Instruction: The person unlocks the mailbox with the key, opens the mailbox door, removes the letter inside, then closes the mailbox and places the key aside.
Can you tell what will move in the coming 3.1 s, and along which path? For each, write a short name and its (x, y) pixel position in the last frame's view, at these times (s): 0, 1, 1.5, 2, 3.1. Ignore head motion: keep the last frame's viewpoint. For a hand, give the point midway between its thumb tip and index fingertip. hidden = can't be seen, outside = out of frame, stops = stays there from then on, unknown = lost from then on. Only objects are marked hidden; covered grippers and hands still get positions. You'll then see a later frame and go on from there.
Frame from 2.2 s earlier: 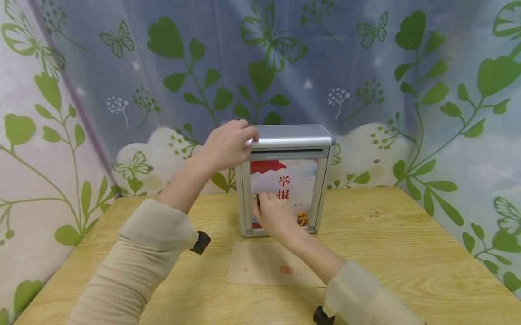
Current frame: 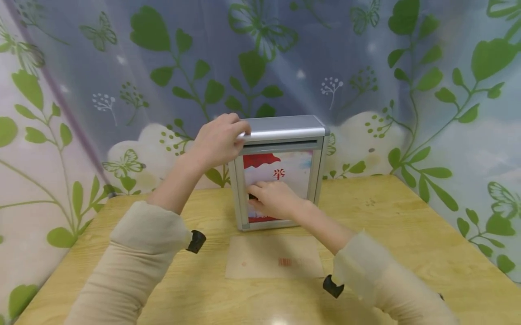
small key with black head: (252, 196) (253, 196) (256, 201) (290, 218) hidden
right hand: (250, 197) (250, 198) (254, 204) (286, 218) unknown

